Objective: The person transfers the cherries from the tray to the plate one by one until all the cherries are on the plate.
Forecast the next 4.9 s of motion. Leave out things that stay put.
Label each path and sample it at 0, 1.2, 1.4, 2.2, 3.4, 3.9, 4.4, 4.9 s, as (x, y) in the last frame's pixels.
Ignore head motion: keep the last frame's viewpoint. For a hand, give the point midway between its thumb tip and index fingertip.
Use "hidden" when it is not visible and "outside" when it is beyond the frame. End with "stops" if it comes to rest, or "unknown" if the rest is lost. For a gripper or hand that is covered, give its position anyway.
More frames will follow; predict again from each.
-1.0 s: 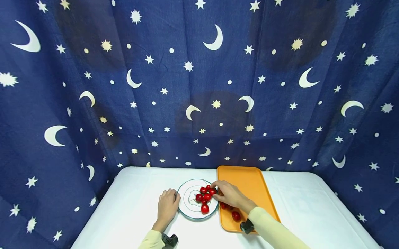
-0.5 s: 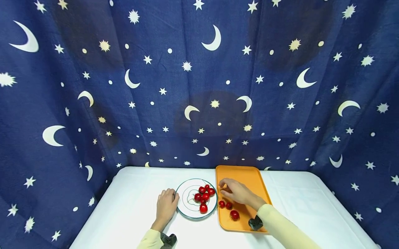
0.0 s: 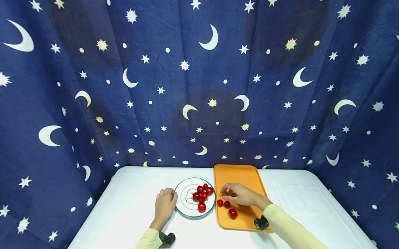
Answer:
small red cherry: (220, 203) (220, 204) (222, 202) (223, 192) (211, 194) (209, 197) stops
right hand: (228, 197) (227, 206) (228, 204) (229, 194) (217, 196) (224, 193) (229, 201) (230, 200)

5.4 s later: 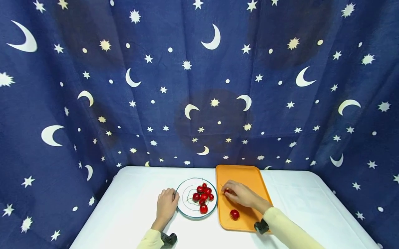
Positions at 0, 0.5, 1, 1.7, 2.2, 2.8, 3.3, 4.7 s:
small red cherry: (226, 191) (221, 186) (217, 188) (212, 189) stops
large red cherry: (234, 214) (234, 214) (234, 214) (234, 214) (234, 214) (234, 214) (231, 206) (213, 195)
right hand: (230, 194) (227, 188) (223, 190) (218, 192) (224, 190) (234, 209) (234, 210) (222, 197)

